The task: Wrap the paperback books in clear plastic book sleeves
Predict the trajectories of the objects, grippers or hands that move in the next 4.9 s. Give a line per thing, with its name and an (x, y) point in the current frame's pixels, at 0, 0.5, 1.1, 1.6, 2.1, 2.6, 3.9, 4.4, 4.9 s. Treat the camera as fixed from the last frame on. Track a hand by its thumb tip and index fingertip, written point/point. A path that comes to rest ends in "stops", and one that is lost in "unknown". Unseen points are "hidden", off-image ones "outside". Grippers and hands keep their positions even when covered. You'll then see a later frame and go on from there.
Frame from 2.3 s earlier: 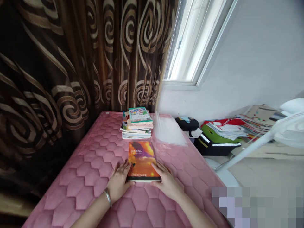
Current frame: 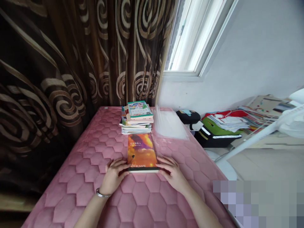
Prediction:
left hand: (128, 171)/(131, 165) (127, 173)/(131, 165) (136, 170)/(139, 167) (127, 171)/(130, 164) (127, 171)/(130, 163) (124, 173)/(128, 168) (122, 149)/(126, 147) (128, 164)/(127, 155) (124, 161)/(126, 154)
right hand: (161, 169)/(155, 165) (160, 171)/(155, 165) (144, 170)/(143, 167) (158, 170)/(153, 166) (159, 170)/(153, 165) (158, 173)/(154, 170) (162, 153)/(162, 155) (165, 155)/(163, 155) (164, 156)/(163, 153)

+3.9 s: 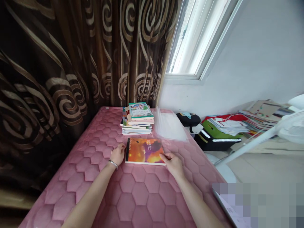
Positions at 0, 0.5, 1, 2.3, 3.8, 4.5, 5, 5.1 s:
left hand: (122, 149)/(126, 147) (128, 164)/(127, 155) (124, 160)/(126, 154) (131, 160)/(133, 159) (132, 161)/(134, 157) (131, 163)/(129, 156) (122, 152)/(123, 146) (122, 148)/(122, 142)
right hand: (162, 154)/(162, 156) (165, 156)/(163, 156) (164, 157)/(162, 154) (157, 161)/(157, 161) (155, 161)/(155, 159) (156, 149)/(154, 147) (150, 148)/(153, 151) (152, 150)/(154, 155)

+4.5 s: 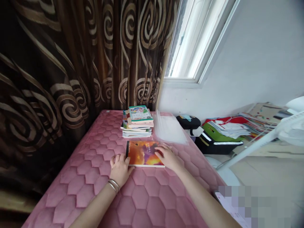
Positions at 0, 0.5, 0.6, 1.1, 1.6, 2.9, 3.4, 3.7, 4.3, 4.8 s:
orange paperback book: (145, 153) (143, 160) (142, 158) (142, 154) (142, 154) (142, 155) (141, 152) (142, 155) (141, 154) (141, 160)
left hand: (131, 166)/(130, 159) (123, 155)/(123, 149) (122, 151)/(122, 145) (126, 146)/(130, 147) (126, 154)/(129, 156) (129, 172)/(132, 168) (142, 170)/(143, 171) (131, 171)/(132, 169) (130, 172)/(132, 166) (124, 175)/(128, 169)
right hand: (156, 152)/(154, 150) (150, 151)/(154, 154) (152, 153)/(154, 158) (153, 154)/(153, 156) (153, 152)/(151, 153) (158, 170)/(155, 168) (144, 172)/(144, 169) (154, 170)/(152, 169) (153, 167)/(150, 160) (152, 154)/(150, 154)

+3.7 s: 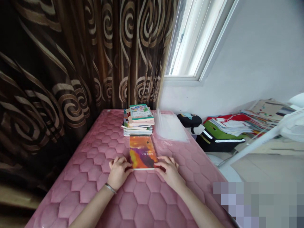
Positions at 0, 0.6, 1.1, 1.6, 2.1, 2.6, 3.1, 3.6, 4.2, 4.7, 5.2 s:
orange paperback book: (143, 152) (142, 151) (143, 158) (142, 159) (144, 150) stops
left hand: (132, 168)/(133, 166) (131, 169)/(133, 163) (126, 172)/(129, 166) (134, 180)/(135, 169) (128, 151)/(130, 145) (132, 157)/(135, 152) (143, 160)/(145, 159) (125, 160)/(129, 158) (142, 160)/(144, 160) (127, 160)/(128, 158) (127, 161)/(129, 158)
right hand: (155, 167)/(154, 166) (154, 164)/(151, 157) (153, 151)/(151, 151) (149, 144)/(150, 143) (160, 150)/(160, 154) (160, 150)/(160, 154) (147, 161)/(148, 160) (164, 160)/(163, 159) (147, 161)/(147, 161) (166, 160)/(164, 159) (153, 146)/(151, 143)

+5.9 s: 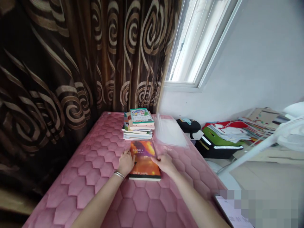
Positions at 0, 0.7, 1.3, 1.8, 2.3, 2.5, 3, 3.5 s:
orange paperback book: (144, 159) (145, 157) (144, 159) (143, 159) (145, 155) (146, 152) stops
left hand: (134, 156)/(133, 155) (139, 153)/(135, 153) (136, 151)/(136, 155) (134, 155)/(130, 152) (132, 147)/(131, 148) (132, 147)/(131, 148) (133, 147)/(132, 144) (136, 154)/(133, 151)
right hand: (152, 156)/(158, 164) (155, 157)/(156, 162) (152, 153)/(149, 155) (152, 156)/(148, 158) (154, 151)/(156, 152) (155, 151)/(156, 152) (155, 150)/(155, 151) (156, 153)/(153, 151)

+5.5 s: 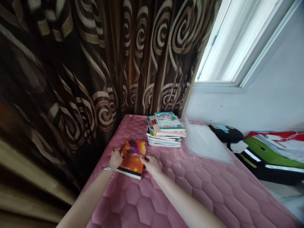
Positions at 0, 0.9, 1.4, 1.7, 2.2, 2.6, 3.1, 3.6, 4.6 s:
orange paperback book: (133, 157) (125, 141) (125, 141) stops
left hand: (122, 153)/(123, 149) (115, 151)/(116, 144) (116, 150)/(116, 144) (116, 150)/(116, 144) (113, 153)/(113, 146) (160, 171)/(158, 164) (164, 170)/(162, 164) stops

